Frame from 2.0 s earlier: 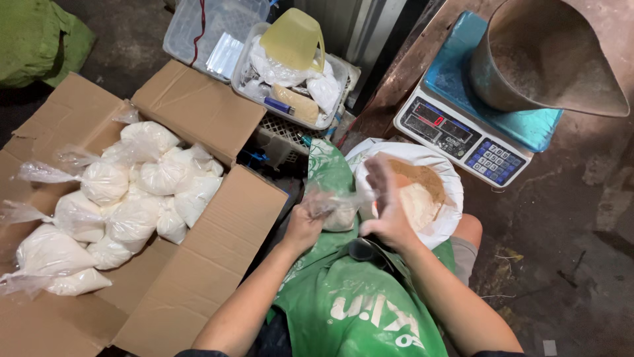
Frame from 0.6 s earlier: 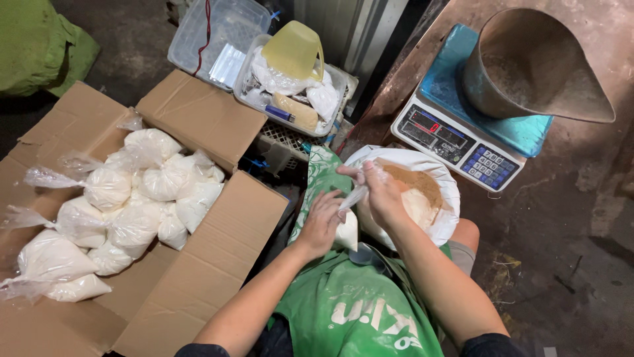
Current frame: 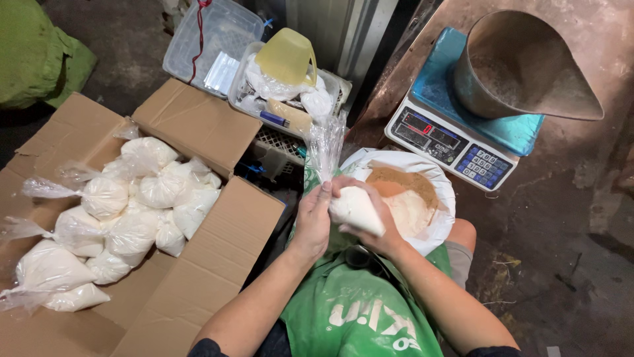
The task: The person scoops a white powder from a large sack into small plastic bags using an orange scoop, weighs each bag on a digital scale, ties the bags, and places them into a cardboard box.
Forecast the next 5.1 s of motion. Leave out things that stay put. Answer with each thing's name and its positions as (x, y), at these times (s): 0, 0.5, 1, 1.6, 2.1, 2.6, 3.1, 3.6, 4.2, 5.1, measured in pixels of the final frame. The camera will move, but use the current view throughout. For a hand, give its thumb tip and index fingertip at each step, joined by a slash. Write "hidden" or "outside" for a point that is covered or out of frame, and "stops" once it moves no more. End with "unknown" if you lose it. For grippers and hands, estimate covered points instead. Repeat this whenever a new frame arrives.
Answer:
small plastic bag of white powder: (355, 209) (357, 209) (350, 244) (337, 240) (331, 230) (330, 216) (326, 209) (323, 210) (321, 212) (329, 222)
left hand: (325, 182)/(337, 197) (329, 188)/(342, 203) (353, 216)/(358, 221) (335, 222)/(335, 225) (328, 227)/(330, 211) (321, 233)/(329, 238) (322, 219)/(325, 221) (322, 222)/(327, 218) (322, 218)/(326, 212) (326, 216)/(319, 207)
right hand: (339, 231)/(354, 184) (349, 228)/(351, 193) (350, 184)/(349, 198) (340, 232)/(336, 212) (346, 229)/(341, 234) (340, 228)/(333, 232) (331, 239)/(333, 234) (331, 234)/(327, 225) (333, 232)/(329, 224) (335, 208)/(341, 203)

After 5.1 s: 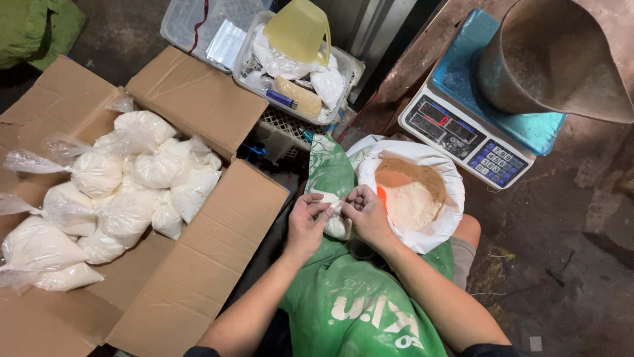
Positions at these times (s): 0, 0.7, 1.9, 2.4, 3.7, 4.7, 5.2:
small plastic bag of white powder: (332, 213) (336, 211) (138, 257) stops
left hand: (332, 210)/(324, 200) (333, 219)/(336, 211) (306, 200)/(308, 188) (366, 222)/(364, 200) (377, 275)/(379, 251) (383, 278)/(384, 253) (368, 266)/(368, 261)
right hand: (341, 202)/(348, 198) (342, 209)/(341, 206) (339, 227)/(338, 197) (405, 251)/(405, 238) (387, 288)/(407, 283) (387, 287)/(399, 285) (422, 279)/(442, 282)

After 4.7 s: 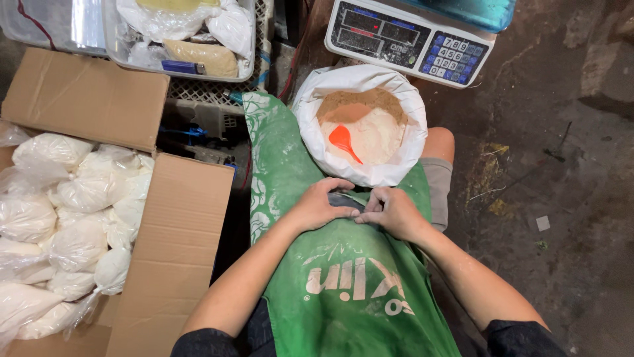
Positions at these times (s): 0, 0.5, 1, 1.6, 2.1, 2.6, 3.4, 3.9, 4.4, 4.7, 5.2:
clear plastic bag: hidden (382, 206) (405, 193) (374, 175) (377, 171) (378, 178) (374, 174) (369, 174) (369, 177) (368, 175) (364, 175)
left hand: (353, 213)/(350, 187) (341, 203)/(340, 198) (332, 225)/(336, 168) (353, 170)/(346, 160) (331, 161)/(339, 137) (325, 152)/(336, 148) (318, 158)/(324, 159) (316, 154)/(309, 169) (314, 159)/(318, 164) (312, 156)/(317, 158) (316, 168)/(315, 179)
right hand: (360, 220)/(373, 214) (386, 206)/(408, 203) (461, 154)/(467, 159) (407, 160)/(415, 161) (421, 158)/(420, 151) (431, 156)/(428, 149) (434, 154)/(431, 148) (428, 154)/(424, 149) (424, 156)/(420, 150) stops

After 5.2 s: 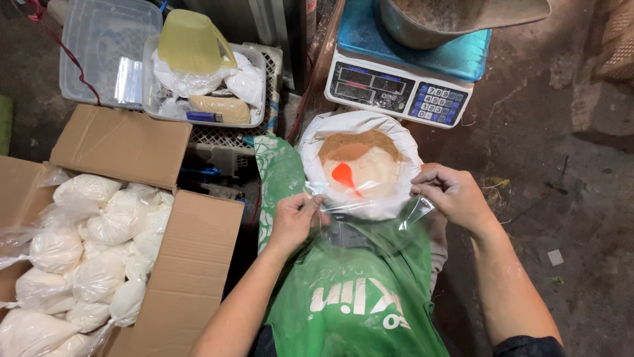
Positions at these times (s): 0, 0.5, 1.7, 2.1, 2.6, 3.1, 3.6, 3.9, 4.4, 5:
clear plastic bag: (367, 205) (356, 192) (349, 203) (346, 195) (354, 194) (357, 196) (358, 199) (371, 202) (386, 221) (345, 166)
left hand: (322, 199)/(322, 210) (332, 193)/(325, 206) (345, 212)/(344, 209) (344, 205)/(341, 207) (344, 215)/(334, 194) (325, 199)/(321, 197) (326, 198)/(323, 190) (336, 215)/(346, 211) (347, 235)/(360, 219) (318, 170)/(328, 148)
right hand: (419, 187)/(417, 183) (368, 213)/(373, 195) (363, 203)/(361, 202) (353, 201)/(357, 195) (376, 192)/(380, 186) (387, 192)/(389, 189) (384, 198)/(389, 191) (403, 204)/(409, 202) (422, 227)/(428, 224) (354, 192)/(361, 183)

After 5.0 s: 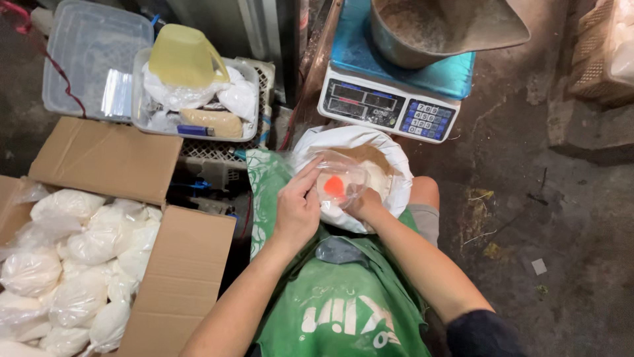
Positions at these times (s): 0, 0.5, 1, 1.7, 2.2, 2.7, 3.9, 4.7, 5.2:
clear plastic bag: (338, 181) (328, 183) (323, 183) (320, 182) (333, 182) (330, 156) (340, 164) (330, 172) (333, 161)
orange plastic scoop: (335, 186) (333, 184) (356, 184) (361, 183) (377, 201) (379, 198) (370, 178) (353, 190) (343, 196)
left hand: (311, 185)/(321, 164) (306, 188)/(315, 166) (301, 184)/(309, 165) (306, 184)/(305, 166) (315, 183)/(312, 161) (343, 172)/(305, 142) (322, 174)/(317, 136) (312, 189)/(306, 145) (316, 177)/(309, 132)
right hand: (343, 205)/(350, 196) (333, 190)/(333, 182) (378, 185)/(378, 185) (380, 190)/(384, 193) (401, 209)/(405, 206) (398, 210)/(402, 209) (385, 193)/(390, 193) (343, 204)/(344, 203) (364, 200)/(365, 200)

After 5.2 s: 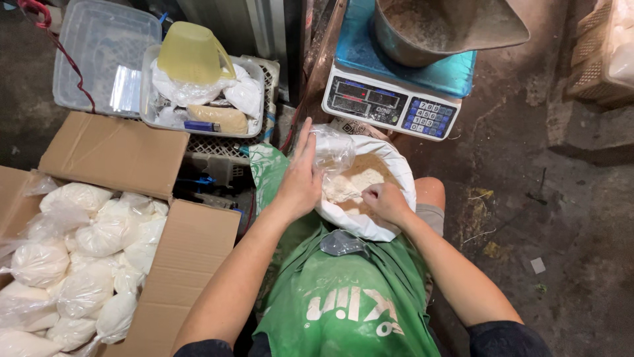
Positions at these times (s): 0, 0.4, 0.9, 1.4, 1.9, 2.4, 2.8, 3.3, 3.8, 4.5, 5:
clear plastic bag: (334, 155) (339, 170) (358, 185) (364, 192) (339, 169) (336, 169) (336, 166) (339, 170) (354, 192) (351, 180) (355, 183)
orange plastic scoop: (344, 191) (368, 188) (377, 180) (366, 174) (377, 175) (360, 190) (348, 200) (375, 186) (353, 176) (355, 205) (355, 205)
left hand: (317, 170)/(311, 127) (323, 173)/(322, 135) (350, 191)/(360, 153) (351, 185)/(363, 156) (328, 173)/(329, 141) (326, 172)/(326, 140) (327, 167)/(326, 135) (330, 171)/(332, 139) (350, 188)/(357, 154) (337, 183)/(340, 152) (334, 192)/(341, 174)
right hand: (364, 196)/(365, 196) (394, 199)/(394, 198) (405, 193)/(406, 192) (380, 188)/(381, 183) (397, 192)/(401, 192) (352, 208)/(358, 207) (364, 202)/(368, 204) (406, 194)/(404, 193) (367, 184)/(370, 183) (372, 190)/(381, 179) (373, 167)/(377, 164)

